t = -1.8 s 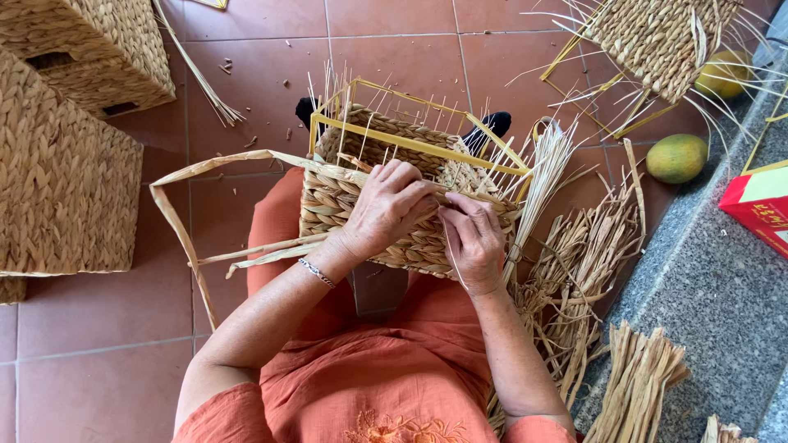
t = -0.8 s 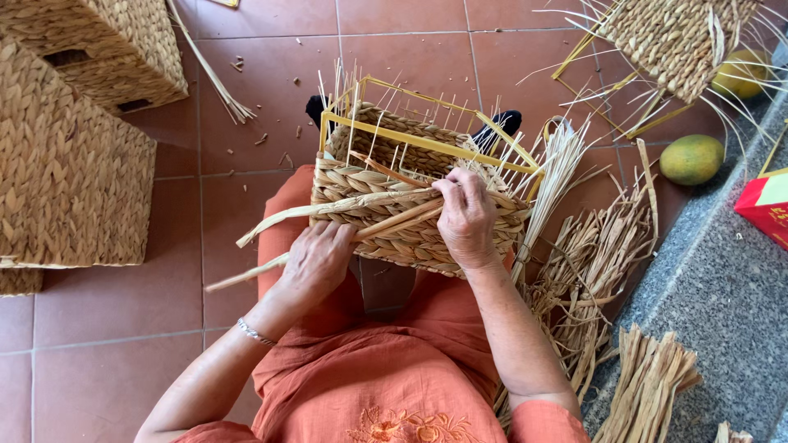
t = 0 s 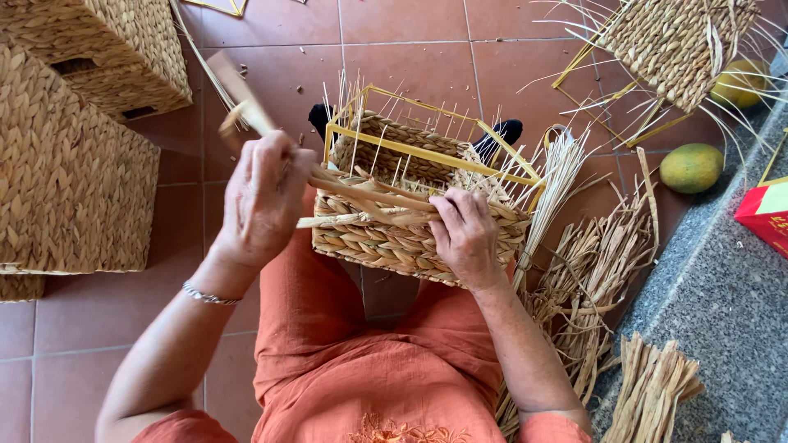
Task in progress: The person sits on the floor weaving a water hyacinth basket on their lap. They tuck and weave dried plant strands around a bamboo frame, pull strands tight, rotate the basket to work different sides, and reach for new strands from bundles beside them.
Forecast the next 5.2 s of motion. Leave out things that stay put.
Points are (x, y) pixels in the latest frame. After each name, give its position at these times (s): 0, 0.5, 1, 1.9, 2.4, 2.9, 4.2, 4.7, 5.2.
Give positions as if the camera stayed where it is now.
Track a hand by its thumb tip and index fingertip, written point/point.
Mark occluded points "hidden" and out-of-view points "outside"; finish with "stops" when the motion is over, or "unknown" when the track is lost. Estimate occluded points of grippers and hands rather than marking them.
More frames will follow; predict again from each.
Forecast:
partly woven basket with yellow frame: (422, 199) (421, 197) (419, 201) (417, 211) (413, 213) (409, 212) (414, 204) stops
dried water hyacinth weaving strands: (339, 187) (417, 197) (419, 215) (424, 240) (426, 240) (435, 246) (408, 192) (382, 173) (372, 154)
left hand: (303, 171)/(308, 156) (423, 240)/(438, 217) (420, 261)/(432, 231) (421, 227)/(434, 233) (421, 230)/(434, 235) (414, 215)/(412, 220) (371, 135)/(370, 128) (318, 106)/(312, 97) (326, 63)/(314, 63)
right hand: (426, 215)/(434, 198) (444, 238)/(440, 220) (439, 250)/(435, 232) (425, 264)/(431, 252) (425, 262)/(431, 249) (428, 272)/(448, 263) (424, 230)/(439, 222) (444, 226)/(469, 204) (506, 239)/(519, 230)

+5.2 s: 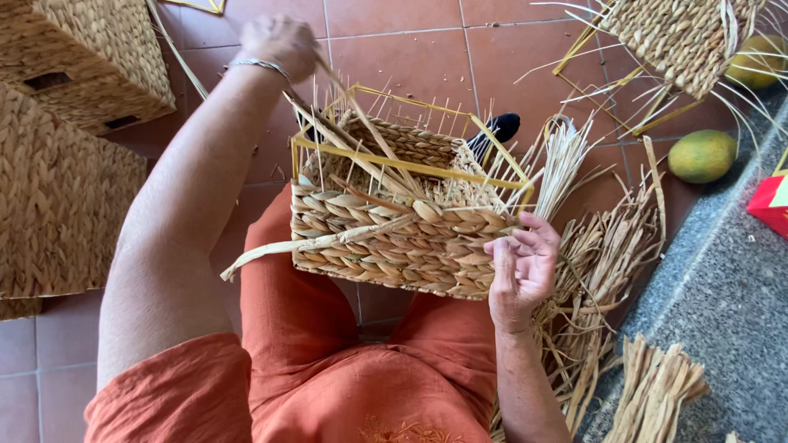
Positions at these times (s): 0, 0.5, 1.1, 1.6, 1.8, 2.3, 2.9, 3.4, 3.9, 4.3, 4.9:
partly woven basket with yellow frame: (404, 207) (405, 205) (408, 208) (412, 205) (414, 203) (414, 201) stops
dried water hyacinth weaving strands: (359, 154) (372, 163) (368, 179) (368, 177) (369, 175) (360, 178) (352, 166) (355, 175) (350, 182) (354, 170) (321, 211)
left hand: (309, 57)/(296, 57) (318, 49)/(289, 51) (367, 174)/(376, 173) (357, 167)/(360, 166) (354, 162)/(363, 156) (340, 169)/(354, 163) (351, 147)/(369, 142) (350, 175)/(353, 170) (351, 198)/(350, 189) (364, 187)/(360, 175) (359, 224)/(359, 222)
right hand: (501, 241)/(514, 232) (462, 235)/(473, 230) (446, 237)/(459, 235) (463, 223)/(471, 215) (469, 207)/(476, 198) (465, 187)/(476, 190) (420, 201)/(410, 189) (418, 192)/(411, 174) (421, 193)/(415, 181) (437, 191)/(424, 173) (438, 198)/(439, 183)

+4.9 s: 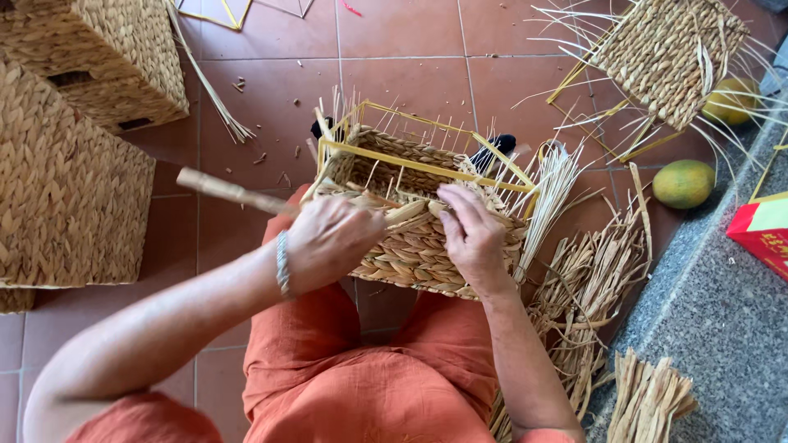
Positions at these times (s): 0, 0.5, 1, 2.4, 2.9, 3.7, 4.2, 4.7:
dried water hyacinth weaving strands: (332, 215) (353, 249) (362, 268) (347, 158) (345, 203) (349, 213) (338, 184) (346, 204)
left hand: (365, 232)/(365, 230) (337, 270)/(335, 262) (320, 309)/(332, 282) (391, 219)/(395, 184) (389, 246)/(393, 218) (411, 266)/(427, 242) (395, 219)/(406, 184) (419, 212)/(421, 206)
right hand: (441, 211)/(442, 196) (430, 207)/(429, 199) (435, 202)/(427, 191) (422, 199)/(429, 193) (416, 210)/(415, 195) (427, 210)/(427, 198) (438, 202)/(437, 193) (441, 207)/(442, 195)

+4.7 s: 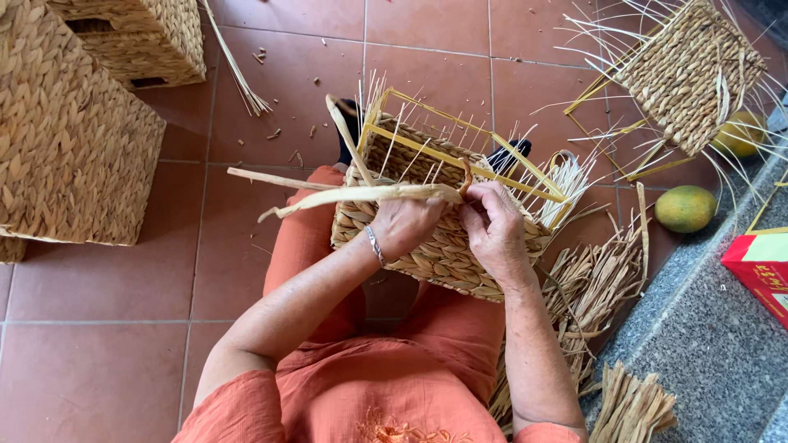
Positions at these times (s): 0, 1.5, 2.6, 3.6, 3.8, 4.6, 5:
dried water hyacinth weaving strands: (363, 193) (356, 214) (350, 182) (365, 153) (363, 158) (351, 173) (349, 182)
left hand: (432, 209)/(435, 204) (260, 192)/(259, 158) (365, 188)/(370, 171) (427, 219)/(426, 211) (407, 209)/(423, 186) (351, 189)/(360, 175) (363, 223)/(357, 213)
right hand: (460, 207)/(462, 195) (446, 187)/(453, 184) (439, 208)/(439, 187) (434, 189)/(441, 181) (434, 192)/(435, 185) (437, 181)/(448, 177) (427, 183)/(423, 180)

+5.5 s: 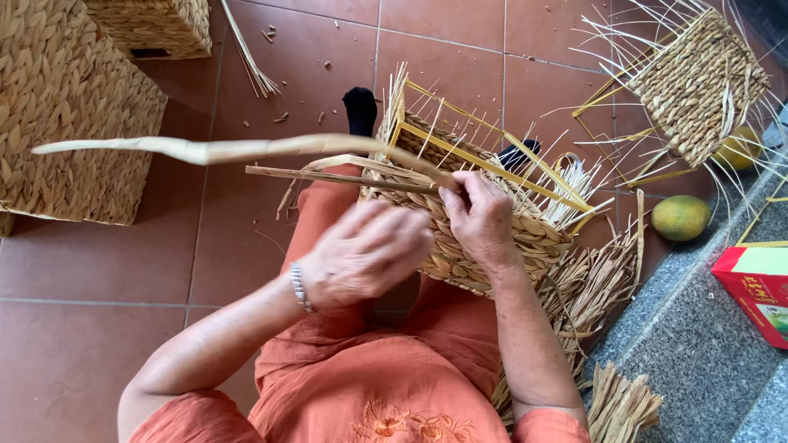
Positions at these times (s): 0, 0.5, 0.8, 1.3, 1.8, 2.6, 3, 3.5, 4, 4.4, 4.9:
partly woven basket with yellow frame: (468, 203) (468, 204) (468, 201) (469, 198) (465, 205) (456, 208) (465, 208) (477, 200) (480, 198) stops
dried water hyacinth weaving strands: (345, 160) (379, 147) (362, 179) (375, 184) (374, 198) (370, 206) (384, 213) (384, 202) (374, 196) (374, 144) (384, 138)
left hand: (395, 238)/(413, 222) (430, 169)/(434, 165) (396, 180)/(418, 187) (372, 173)/(372, 159) (369, 163)/(362, 159) (356, 179)/(345, 186) (369, 188)/(361, 188) (372, 185)/(362, 174) (373, 220)/(384, 202) (411, 197)/(418, 183) (416, 171)/(416, 162)
right hand: (444, 186)/(449, 185) (451, 195)/(452, 178) (440, 178)/(442, 168) (429, 177)/(434, 175) (478, 193)/(493, 178) (541, 215)/(547, 211) (542, 209)/(581, 212) (435, 178)/(439, 173) (435, 186)/(427, 173) (435, 183)/(433, 168) (441, 181)/(436, 170)

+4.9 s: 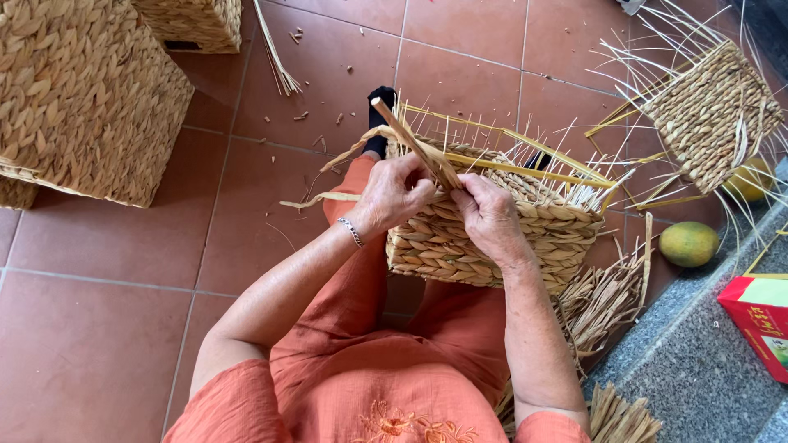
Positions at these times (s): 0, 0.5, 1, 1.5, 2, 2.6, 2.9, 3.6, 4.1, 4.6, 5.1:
partly woven basket with yellow frame: (492, 207) (492, 204) (492, 205) (494, 208) (495, 221) (496, 205) (497, 203) (497, 205) (479, 222) (415, 206) (394, 193)
dried water hyacinth weaving strands: (400, 148) (394, 158) (387, 184) (387, 195) (358, 212) (414, 138) (428, 149) (407, 179) (369, 209) (288, 180) (261, 170)
left hand: (429, 181)/(429, 173) (416, 186)/(423, 192) (404, 195)/(400, 172) (388, 197)/(391, 189) (371, 229)/(372, 219) (409, 178)/(417, 167) (419, 167)/(435, 159) (394, 176)/(396, 168) (355, 183)/(357, 172) (243, 174)/(236, 173) (229, 164)/(228, 167)
right hand: (453, 193)/(448, 181) (449, 188)/(445, 174) (437, 187)/(439, 185) (435, 177)/(445, 161) (421, 201)/(421, 191) (426, 180)/(431, 165) (409, 186)/(426, 176) (592, 221)/(596, 215) (555, 272)/(561, 269) (539, 333)/(540, 327) outside

